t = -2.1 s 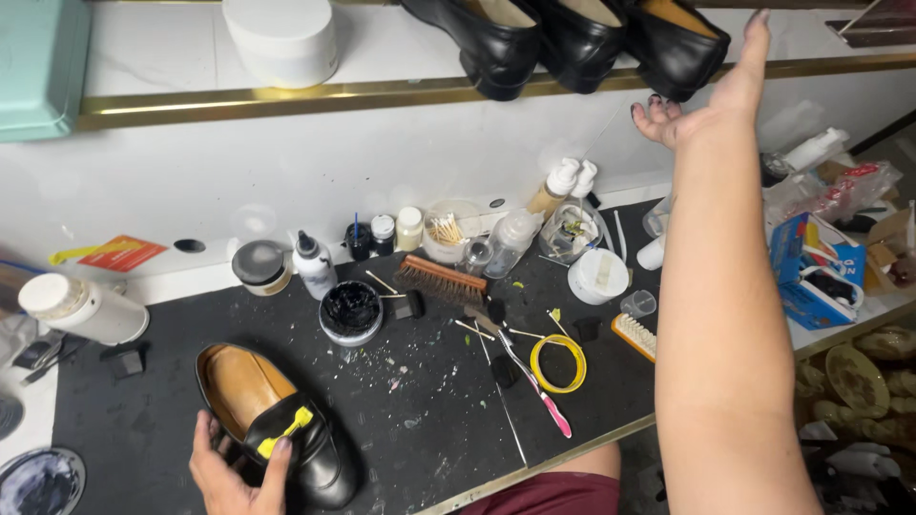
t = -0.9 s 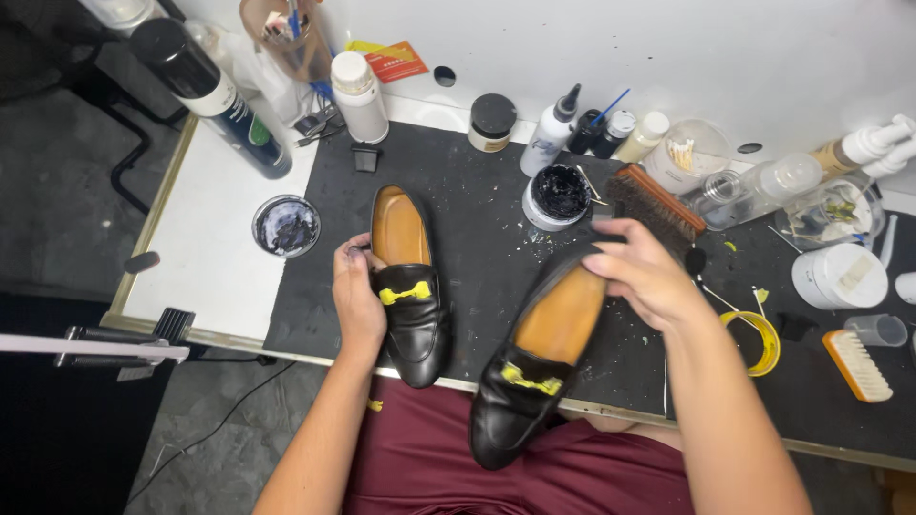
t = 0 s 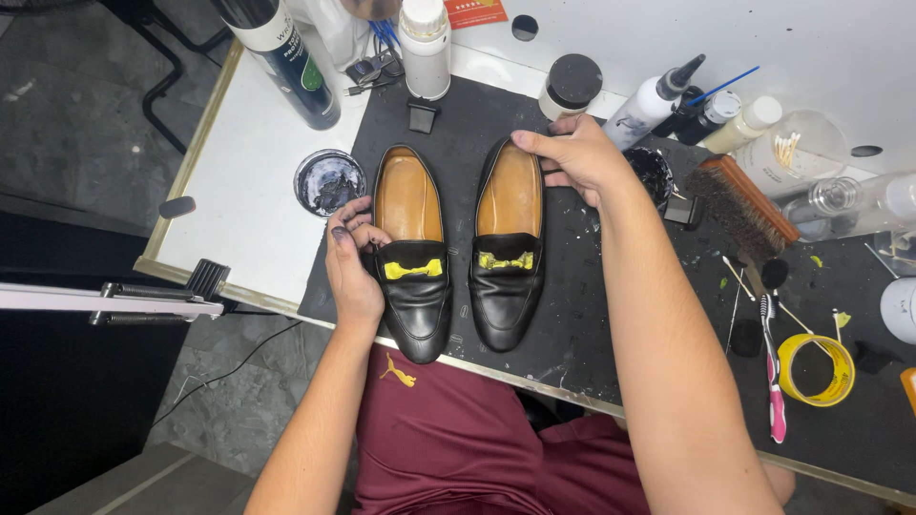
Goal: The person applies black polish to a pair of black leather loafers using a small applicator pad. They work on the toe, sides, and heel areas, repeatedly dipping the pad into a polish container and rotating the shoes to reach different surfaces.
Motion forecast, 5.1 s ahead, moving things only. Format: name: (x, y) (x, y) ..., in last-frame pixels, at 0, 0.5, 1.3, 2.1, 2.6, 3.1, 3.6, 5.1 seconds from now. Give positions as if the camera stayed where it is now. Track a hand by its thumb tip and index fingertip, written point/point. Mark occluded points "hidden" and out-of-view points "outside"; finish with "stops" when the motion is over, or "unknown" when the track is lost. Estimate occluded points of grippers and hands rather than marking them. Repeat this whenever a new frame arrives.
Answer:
black leather loafer with yellow-taped buckle: (412, 257) (429, 259) (432, 226) stops
black leather loafer with yellow-taped buckle: (507, 248) (508, 259) (510, 258) (512, 258) (521, 255) (564, 262) (564, 262) (604, 305)
left hand: (334, 232)/(388, 243) (357, 236)/(388, 217) (400, 232)/(394, 213) (485, 254)/(503, 227) (508, 254)/(520, 228) (516, 245)/(518, 232) (503, 265)/(502, 251) (514, 280)/(537, 230)
right hand: (518, 136)/(554, 125) (515, 150)/(548, 126) (585, 328)/(595, 312) (601, 320)/(600, 311) (611, 319)/(609, 312) (689, 335)/(694, 329) (653, 308)/(662, 294) (639, 261)/(620, 184)

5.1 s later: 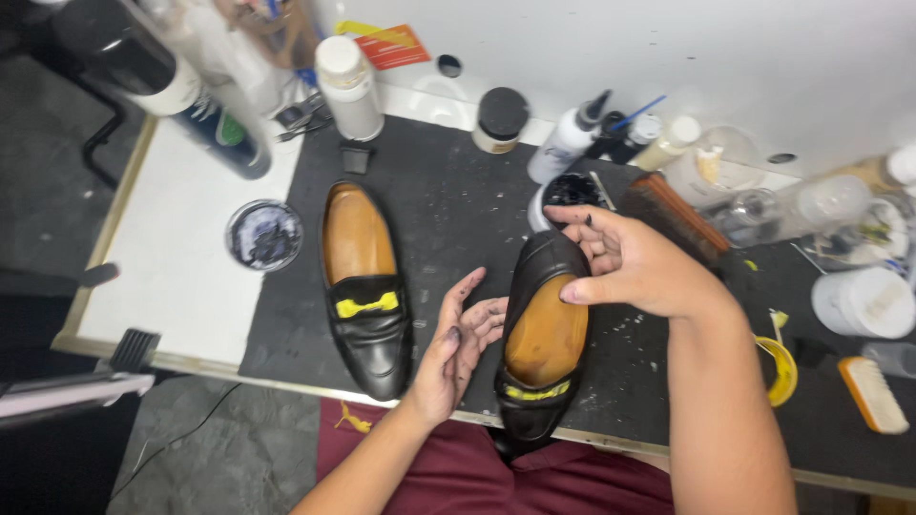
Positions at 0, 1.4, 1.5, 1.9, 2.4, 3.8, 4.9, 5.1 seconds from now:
black leather loafer with yellow-taped buckle: (365, 293) (548, 313) (564, 314) (596, 324) (564, 335) (537, 319) (526, 331) (529, 328)
black leather loafer with yellow-taped buckle: (544, 340) outside outside hidden hidden hidden hidden hidden
small black applicator pad: (704, 354) (704, 354) (704, 354) (704, 354) (704, 354) (704, 354) (595, 219) (598, 218)
left hand: (452, 326)/(478, 269) (511, 304)/(493, 257) (512, 308)/(502, 264) (547, 312)/(544, 279) (529, 315)/(528, 288) (496, 328)/(476, 338) (506, 333)/(477, 341) (506, 339)/(475, 340)
right hand: (575, 292)/(552, 216) outside outside (737, 360)/(760, 340) (598, 392)/(640, 335) (760, 408)/(766, 388) (606, 225)/(602, 202) (606, 224)/(602, 201)

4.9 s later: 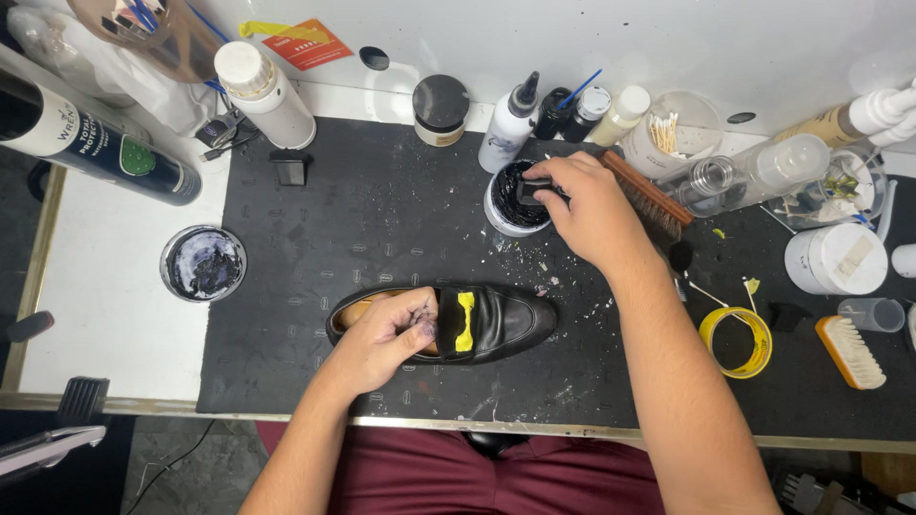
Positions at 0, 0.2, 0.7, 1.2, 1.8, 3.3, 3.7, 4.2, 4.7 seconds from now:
small black applicator pad: (532, 190) (535, 189) (561, 202) (560, 309) (562, 310) (564, 318) (559, 308) (552, 292) (573, 233)
left hand: (436, 326)/(416, 334) (436, 331)/(413, 334) (442, 329)/(417, 330) (455, 335)/(421, 328) (451, 333)/(413, 331) (448, 323)/(421, 325) stops
right hand: (537, 197)/(530, 173) (537, 196)/(530, 172) (561, 220)/(558, 189) (566, 322)/(566, 302) (565, 330)/(566, 312) (558, 326)/(564, 308) (557, 317)/(560, 301) (558, 300)/(561, 283) (566, 247)/(569, 219)

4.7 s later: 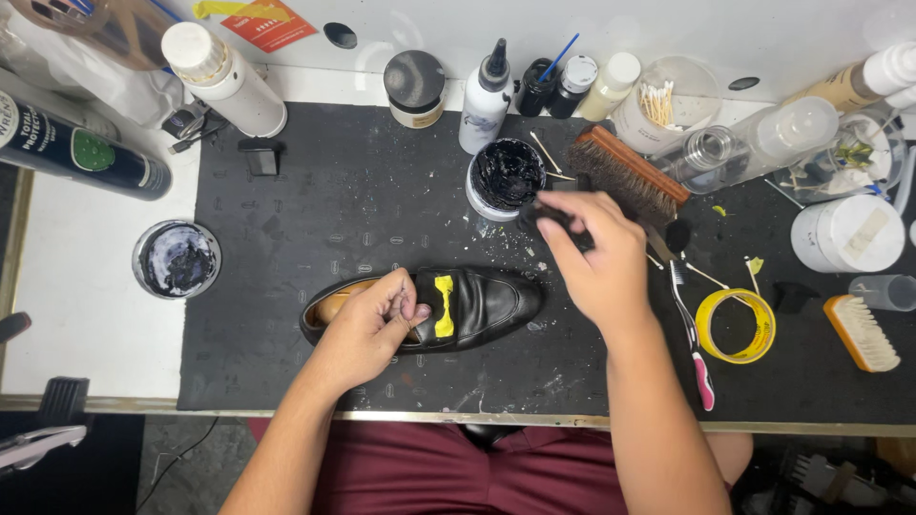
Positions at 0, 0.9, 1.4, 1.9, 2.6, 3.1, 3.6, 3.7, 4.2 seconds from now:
small black applicator pad: (547, 217) (546, 299) (535, 312) (534, 295) (539, 308) (514, 326) (508, 324) (495, 334) (515, 318)
right hand: (541, 232)/(543, 203) (547, 312)/(552, 296) (538, 321)/(540, 307) (538, 304)/(538, 288) (540, 309)/(542, 290) (527, 331)/(527, 318) (511, 334)/(519, 323) (507, 334)/(517, 325) (521, 320)/(528, 310)

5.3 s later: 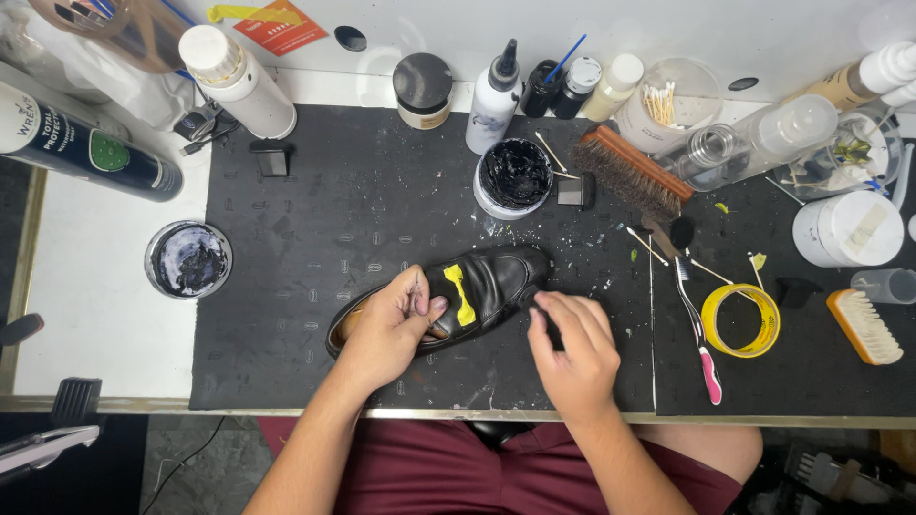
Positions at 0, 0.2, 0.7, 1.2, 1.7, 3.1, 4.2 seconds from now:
small black applicator pad: (537, 303) (514, 315) (524, 309) (510, 318) (532, 290) (455, 313) (475, 290)
left hand: (446, 302)/(417, 312) (447, 303)/(418, 313) (437, 295)/(431, 301) (434, 270)/(429, 274) (430, 267)/(426, 271) (436, 262)/(428, 264) (432, 249)/(428, 250)
right hand: (535, 312)/(539, 298) (528, 314)/(534, 300) (536, 314)/(543, 302) (526, 318)/(534, 298) (544, 297)/(545, 285) (488, 322)/(467, 309) (500, 298)/(485, 291)

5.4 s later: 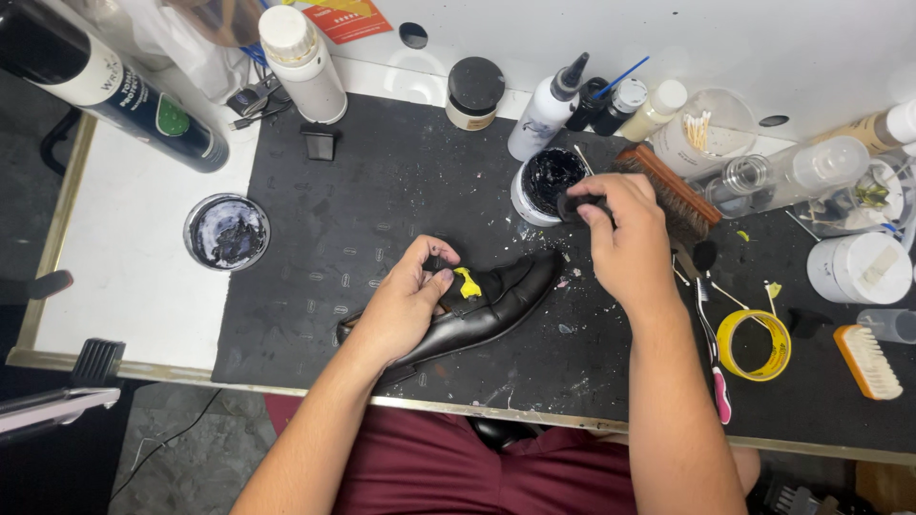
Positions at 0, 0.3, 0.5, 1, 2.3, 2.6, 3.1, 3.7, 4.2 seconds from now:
small black applicator pad: (577, 206) (573, 266) (573, 269) (521, 309) (472, 333) (484, 313) (572, 170) (536, 278) (498, 317)
left hand: (452, 273)/(456, 263) (454, 275)/(457, 266) (455, 277)/(459, 269) (454, 276)/(457, 269) (447, 276)/(451, 266) (434, 275)/(435, 260) (388, 282)/(412, 266) (393, 278)/(442, 262) (389, 267)/(445, 255)
right hand: (587, 212)/(579, 193) (586, 266)/(582, 249) (583, 272)/(579, 257) (545, 303)/(538, 294) (507, 343)/(487, 332) (506, 321)/(506, 307) (572, 176)/(585, 151) (539, 285)/(552, 256) (497, 328)/(505, 312)

